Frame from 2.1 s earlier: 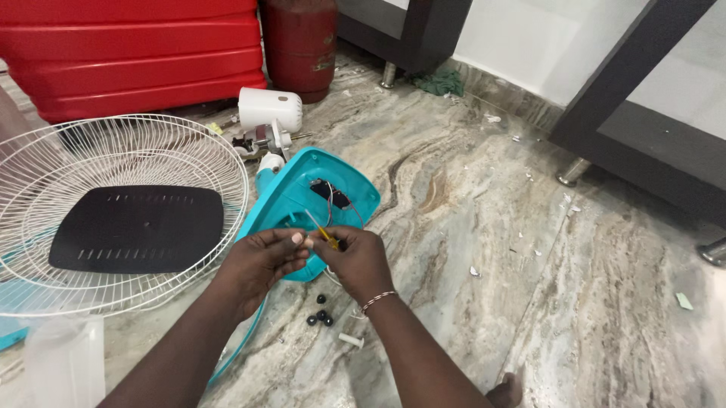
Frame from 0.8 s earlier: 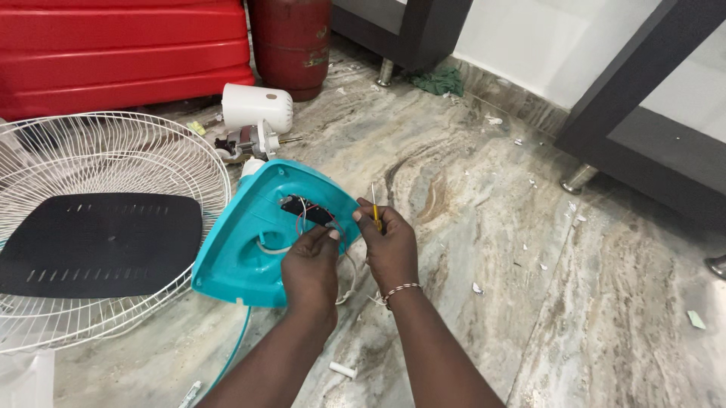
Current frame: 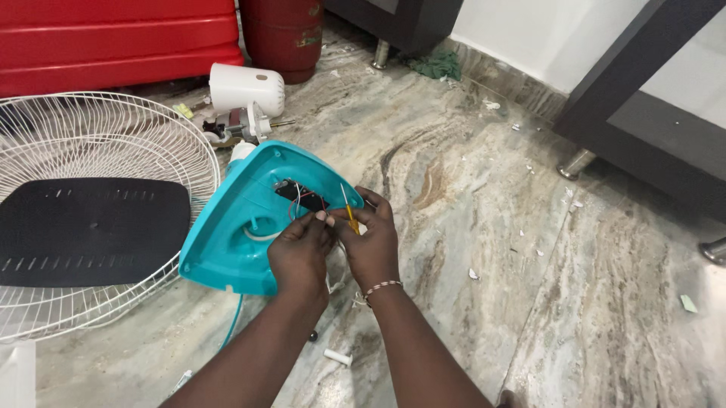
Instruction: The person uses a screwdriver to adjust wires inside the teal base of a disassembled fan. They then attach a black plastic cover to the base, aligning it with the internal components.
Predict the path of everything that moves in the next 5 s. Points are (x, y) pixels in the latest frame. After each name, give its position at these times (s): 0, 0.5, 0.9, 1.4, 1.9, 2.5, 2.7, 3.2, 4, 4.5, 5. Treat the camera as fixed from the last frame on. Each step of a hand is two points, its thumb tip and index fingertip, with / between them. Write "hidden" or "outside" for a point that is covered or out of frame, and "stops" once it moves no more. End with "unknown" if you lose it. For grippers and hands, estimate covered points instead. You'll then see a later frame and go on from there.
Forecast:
teal fan base: (265, 219) (264, 219) (265, 218) (265, 216) (261, 218) (257, 216) (256, 216) (240, 215) (219, 253) (191, 217) (166, 171)
yellow screwdriver: (351, 214) (353, 212) (363, 207) (357, 208) (353, 206) (346, 209) (344, 208) (329, 202) (312, 245) (308, 224) (283, 183)
left hand: (320, 215)/(323, 212) (322, 215)/(324, 214) (323, 217)/(325, 214) (327, 222)/(322, 217) (320, 220)/(319, 214) (313, 223)/(310, 218) (307, 227)/(301, 218) (299, 231)/(306, 242) (277, 256)/(304, 260) (262, 234)/(275, 228) (242, 188)/(258, 184)
right hand: (331, 222)/(334, 212) (333, 219)/(335, 214) (343, 218)/(343, 216) (333, 222)/(341, 215) (329, 220)/(336, 214) (322, 222)/(328, 211) (319, 220)/(326, 213) (307, 223)/(320, 214) (285, 268)/(304, 264) (273, 244)/(290, 235) (250, 196)/(273, 203)

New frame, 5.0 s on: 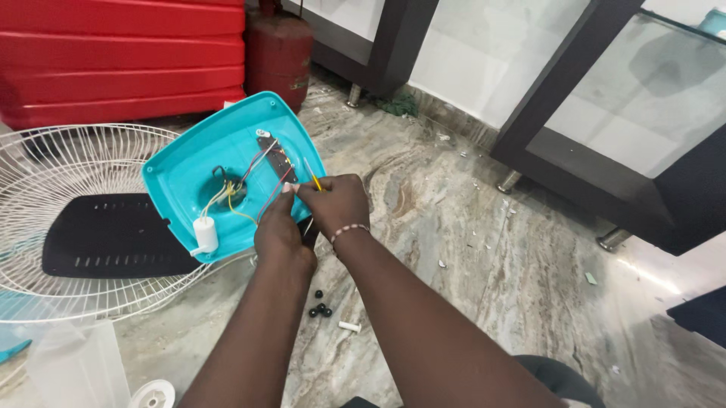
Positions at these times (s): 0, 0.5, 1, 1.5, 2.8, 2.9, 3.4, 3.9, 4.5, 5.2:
teal fan base: (233, 177) (214, 157) (208, 139) (216, 143) (221, 141) stops
yellow screwdriver: (315, 181) (293, 174) (317, 169) (302, 109) (299, 124) (297, 124) (295, 128) (292, 130) (294, 128) (273, 124)
left hand: (285, 186)/(292, 186) (265, 172)/(266, 176) (252, 155)/(256, 161) (265, 161)/(269, 168) (273, 163)/(275, 170) stops
right hand: (296, 189)/(307, 196) (281, 175)/(293, 164) (304, 120)/(294, 113) (286, 135)/(300, 158) (279, 138)/(287, 130) (277, 137)/(285, 131) (273, 141)/(289, 132) (270, 146)/(288, 133) (270, 141)/(288, 129) (253, 140)/(269, 123)

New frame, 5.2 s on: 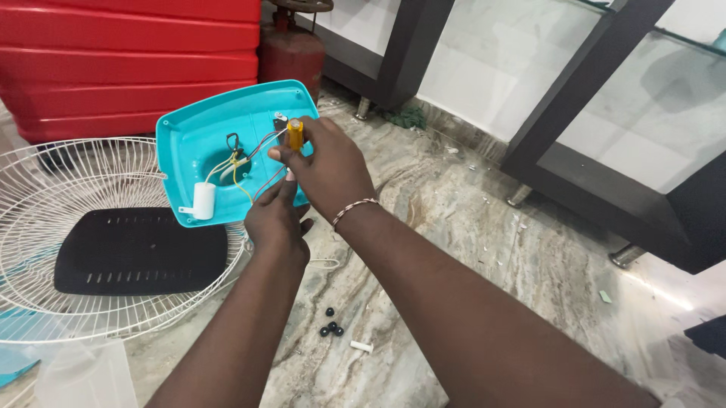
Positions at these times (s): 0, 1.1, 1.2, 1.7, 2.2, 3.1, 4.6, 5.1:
yellow screwdriver: (295, 138) (312, 141) (311, 140) (309, 140) (299, 140) hidden (281, 141) (293, 135)
right hand: (275, 155)/(290, 137) (292, 142)/(304, 102) (292, 139)/(303, 99) (293, 142)/(300, 102) (282, 148)/(283, 111) (282, 174)/(277, 162) (270, 145)/(275, 123) (287, 144)/(285, 121)

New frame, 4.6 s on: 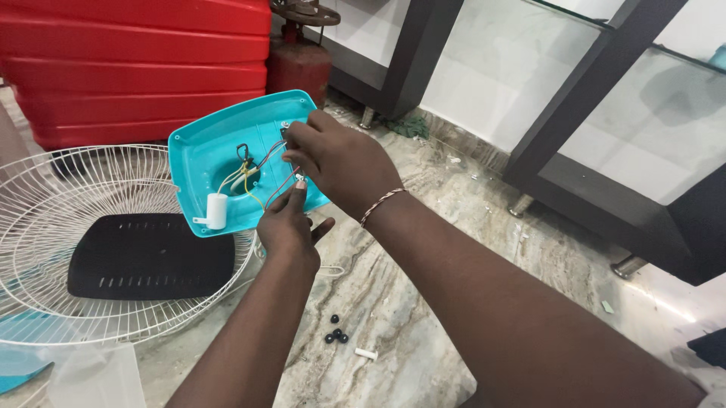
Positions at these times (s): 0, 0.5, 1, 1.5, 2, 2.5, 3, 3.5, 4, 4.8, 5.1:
yellow screwdriver: (297, 153) (308, 147) (296, 159) (300, 176) (302, 163) (304, 151) (297, 149) (291, 152) (289, 160) (288, 157) hidden
left hand: (302, 183)/(303, 188) (296, 184)/(298, 191) (295, 185)/(299, 191) (300, 180)/(309, 188) (306, 186)/(309, 190) (304, 191)/(307, 193) (306, 190)/(307, 191) (310, 192)/(309, 195) (317, 196)/(315, 198) stops
right hand: (286, 157)/(292, 135) (302, 156)/(301, 134) (283, 164)/(270, 137) (294, 181)/(274, 152) (280, 172)/(269, 152) (302, 155)/(292, 139) (293, 161)/(286, 144) (292, 164)/(282, 150) (282, 171)/(272, 154) (281, 165)/(293, 151) (308, 163)/(303, 155)

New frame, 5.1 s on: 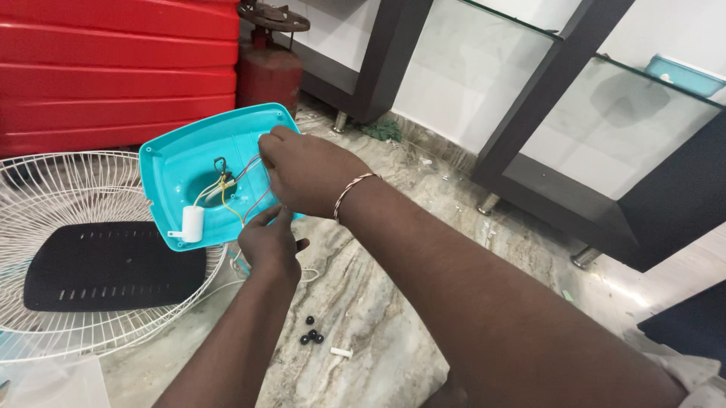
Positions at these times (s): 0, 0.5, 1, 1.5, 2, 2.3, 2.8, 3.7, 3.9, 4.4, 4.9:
teal fan base: (222, 177) (237, 166) (240, 167) (243, 170) (249, 172) (251, 174) (258, 179) (277, 184) (289, 187) (285, 186) (309, 189)
left hand: (291, 203)/(287, 207) (297, 200)/(290, 194) (301, 200)/(295, 196) (304, 205)/(298, 201) (310, 205)/(301, 203) (310, 204)/(306, 205) (320, 206)/(313, 209) (331, 217)/(326, 213) (339, 222)/(335, 219) (340, 220)/(335, 216) (352, 229)/(346, 228)
right hand: (273, 169)/(269, 162) (280, 171)/(288, 159) (296, 163)/(295, 155) (313, 190)/(311, 173) (309, 164)/(314, 172) (323, 179)/(321, 169) (323, 196)/(344, 177) (348, 183)/(353, 182) (350, 184)/(359, 189) (363, 199)/(368, 194) (364, 204)/(379, 204)

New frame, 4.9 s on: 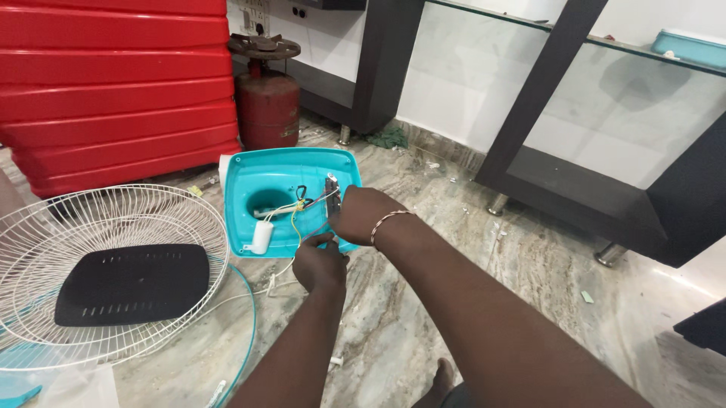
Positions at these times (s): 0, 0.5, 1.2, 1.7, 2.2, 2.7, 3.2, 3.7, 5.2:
teal fan base: (293, 202) (301, 199) (280, 199) (280, 202) (284, 206) (273, 202) (267, 210) (265, 211) (297, 218)
yellow screwdriver: hidden hidden hidden hidden (369, 205) (349, 210) (344, 203) (339, 195) (324, 199)
left hand: (335, 238)/(332, 238) (340, 240)/(336, 238) (322, 236)/(321, 234) (324, 238)/(322, 238) (326, 243)/(322, 242) (315, 237)/(314, 236) (287, 280)/(283, 270) (252, 266)/(236, 248) (274, 218)/(254, 206)
right hand: (337, 215)/(355, 213) (338, 202)/(357, 209) (318, 230)/(334, 222) (324, 224)/(337, 221) (349, 200)/(347, 198) (331, 219)/(330, 216) (329, 218)/(326, 215) (330, 211)/(330, 205) (304, 235)/(303, 226)

